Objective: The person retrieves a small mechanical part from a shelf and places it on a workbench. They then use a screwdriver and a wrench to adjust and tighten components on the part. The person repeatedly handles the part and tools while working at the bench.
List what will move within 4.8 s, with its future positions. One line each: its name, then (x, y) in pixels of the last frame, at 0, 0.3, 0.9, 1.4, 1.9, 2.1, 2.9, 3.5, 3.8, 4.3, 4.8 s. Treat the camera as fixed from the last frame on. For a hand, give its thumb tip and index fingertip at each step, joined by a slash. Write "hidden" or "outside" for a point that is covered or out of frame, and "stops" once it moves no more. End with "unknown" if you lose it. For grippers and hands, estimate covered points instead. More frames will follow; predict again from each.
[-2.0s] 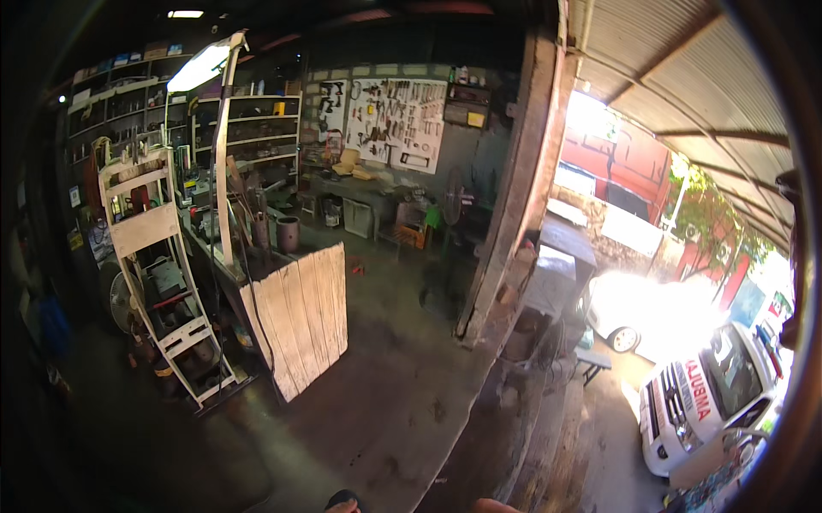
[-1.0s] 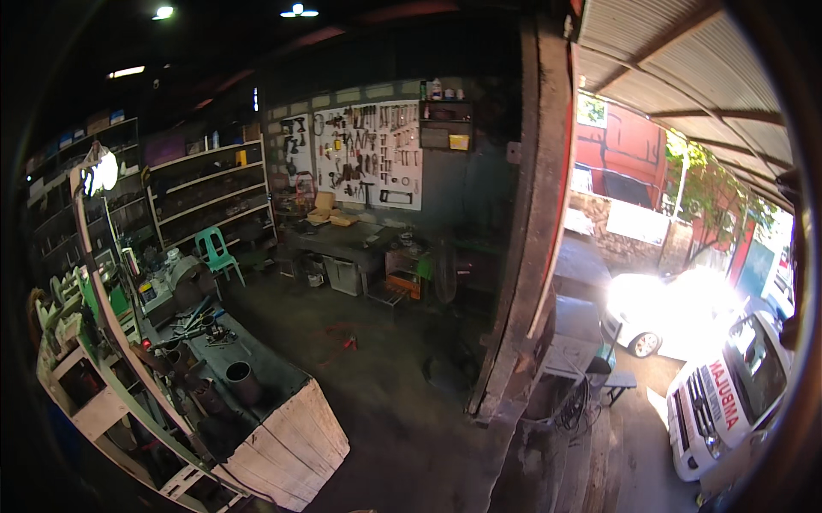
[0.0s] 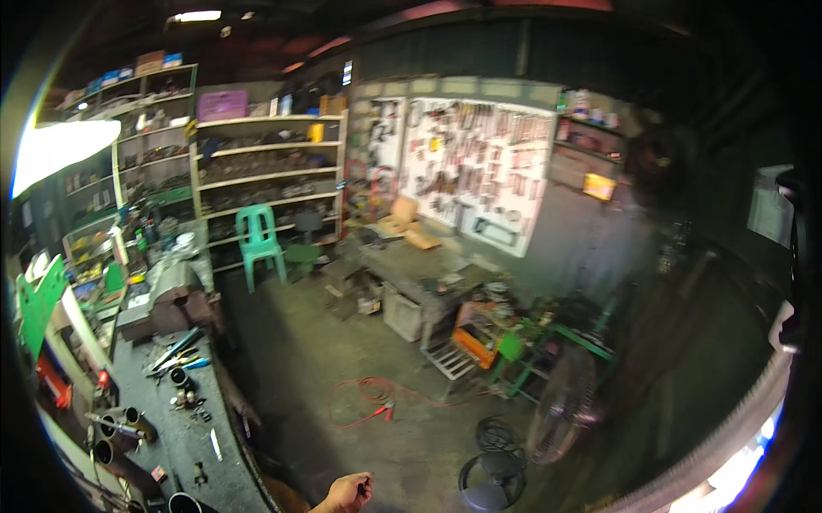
left hand: (364, 474)/(370, 476) (323, 452)/(329, 455) (284, 325)/(284, 330) (267, 309)/(267, 312) (261, 255)/(262, 256) (268, 235)/(269, 237) (280, 225)/(281, 225) (289, 220)/(289, 223) (299, 221)/(300, 221) stops
right hand: outside (469, 468)/(475, 475) (388, 391)/(392, 401) (372, 340)/(381, 344) (319, 290)/(324, 297) (324, 288)/(327, 297) (316, 216)/(317, 220) (322, 164)/(322, 164) (315, 165)/(316, 165) stops

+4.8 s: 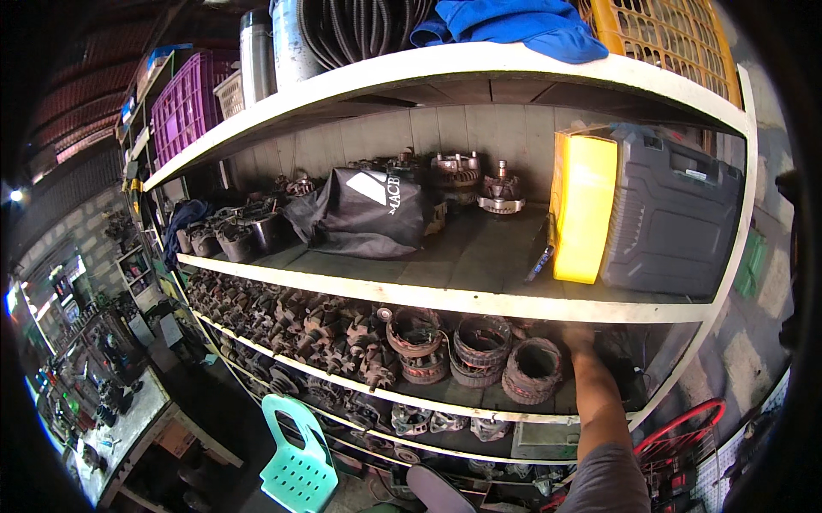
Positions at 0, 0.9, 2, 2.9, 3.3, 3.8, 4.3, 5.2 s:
right hand: (564, 319)/(567, 303) (566, 321)/(568, 305) outside outside (99, 468)/(99, 468) (88, 450)/(88, 449) (81, 450)/(82, 451) unknown

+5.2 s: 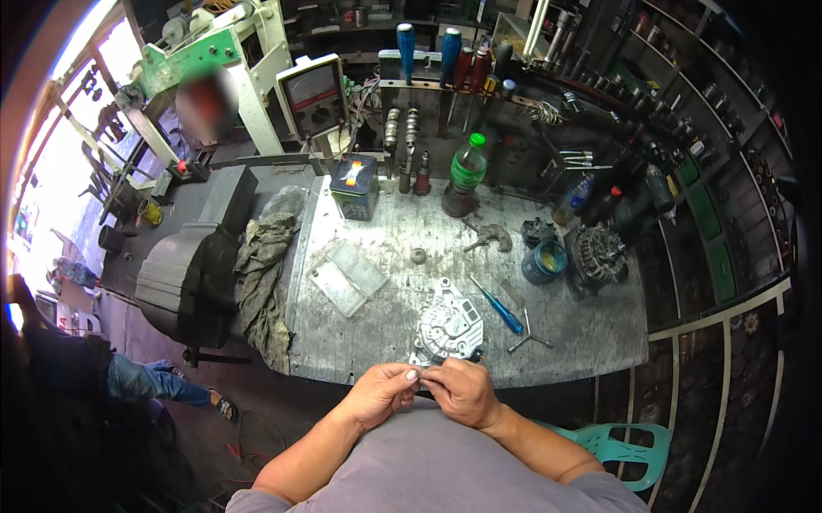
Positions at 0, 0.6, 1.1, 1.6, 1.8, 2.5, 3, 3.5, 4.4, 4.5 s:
handful of small metal screws and washers: (419, 377) (426, 364) (430, 365) (428, 370) (430, 350) (499, 357) (513, 352) (488, 359) (441, 354) (440, 355)
left hand: (411, 371)/(421, 373) (418, 363)/(419, 366) (425, 363)/(425, 364) (425, 375)/(422, 375) (428, 357)/(427, 361) (422, 334)/(410, 334) (417, 331)/(407, 339) (421, 336)/(416, 326) (438, 352)/(443, 357) (437, 352)/(442, 358)
right hand: (425, 379)/(423, 370) (437, 373)/(437, 359) (434, 369)/(429, 376) (431, 373)/(431, 366) (438, 350)/(436, 348) (491, 362)/(485, 349) (508, 352)/(504, 343) (492, 356)/(485, 350) (450, 358)/(445, 346) (449, 358)/(445, 346)

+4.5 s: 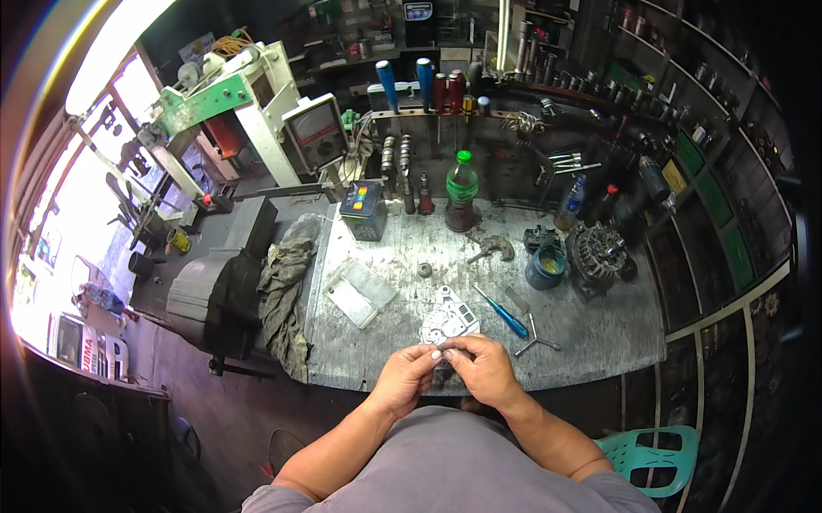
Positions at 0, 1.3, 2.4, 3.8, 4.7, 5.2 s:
handful of small metal screws and washers: (439, 351) (429, 341) (431, 324) hidden (403, 359) (412, 366)
left hand: (437, 350)/(443, 355) (425, 341)/(427, 342) (436, 328)/(430, 321) (394, 348)/(400, 335) (381, 344)/(415, 336) (407, 362)/(424, 349)
right hand: (448, 354)/(443, 343) (438, 340)/(436, 333) (449, 321)/(449, 315) (464, 347)/(464, 339) (458, 346)/(462, 337) (412, 375)/(415, 368)

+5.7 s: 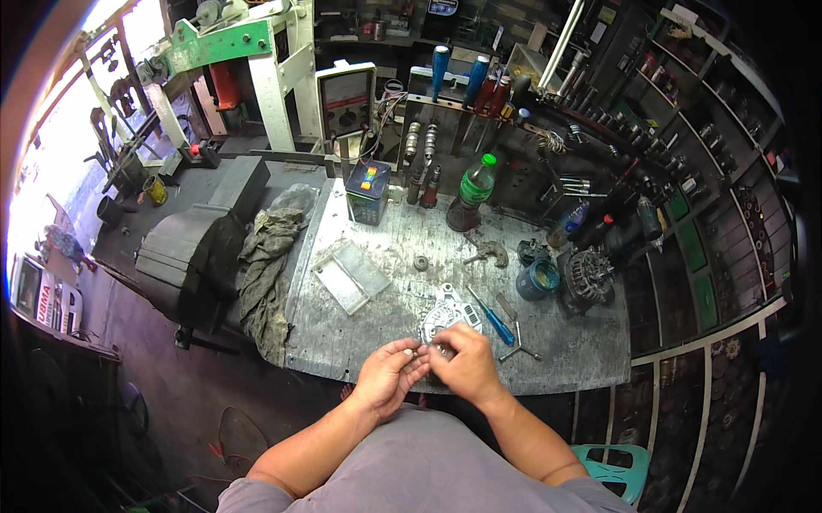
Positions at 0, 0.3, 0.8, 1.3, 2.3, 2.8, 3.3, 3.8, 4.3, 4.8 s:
blue-handled screwdriver: (495, 321) (495, 321) (495, 321) (495, 321) (495, 321) (532, 323) (520, 321) (471, 321) (463, 301) (459, 307)
handful of small metal screws and washers: (416, 353) (402, 351) (403, 356) (426, 329) (426, 331) (420, 328) (430, 328) (435, 327) hidden hidden
left hand: (408, 350)/(417, 343) (398, 351)/(401, 345) (398, 356)/(400, 348) (423, 334)/(425, 326) (424, 336)/(420, 329) (416, 335)/(416, 326) (422, 336)/(424, 328) (430, 335)/(430, 327) (448, 350)/(438, 309) (453, 353)/(445, 315)
right hand: (432, 349)/(434, 343) (440, 333)/(442, 327) (437, 331)/(441, 326) (487, 326)/(493, 318) (499, 341)/(507, 332) (521, 334)/(530, 323) (512, 331)/(525, 303) (467, 327)/(469, 301) (454, 323)/(468, 299) (444, 335)/(458, 316)

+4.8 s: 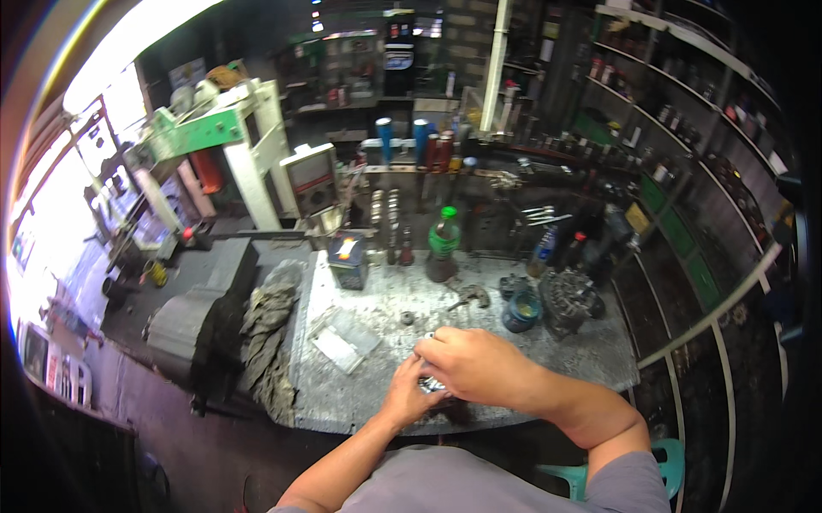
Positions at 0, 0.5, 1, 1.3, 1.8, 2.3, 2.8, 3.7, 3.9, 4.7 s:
blue-handled screwdriver: (430, 351) (428, 357) (426, 363) (424, 335) (508, 371) (491, 358) (491, 358) hidden hidden hidden
left hand: (447, 394)/(435, 361) (442, 396)/(429, 363) (437, 395)/(429, 367) (442, 392)/(428, 363) (392, 403)/(374, 373) outside outside unknown
right hand: (424, 378)/(434, 360) (410, 379)/(420, 355) (415, 371)/(427, 354) (416, 357)/(427, 344) (506, 383)/(510, 367) (491, 447)/(481, 443) (487, 477)/(479, 481) outside outside/(421, 508) (406, 500)/(410, 490)

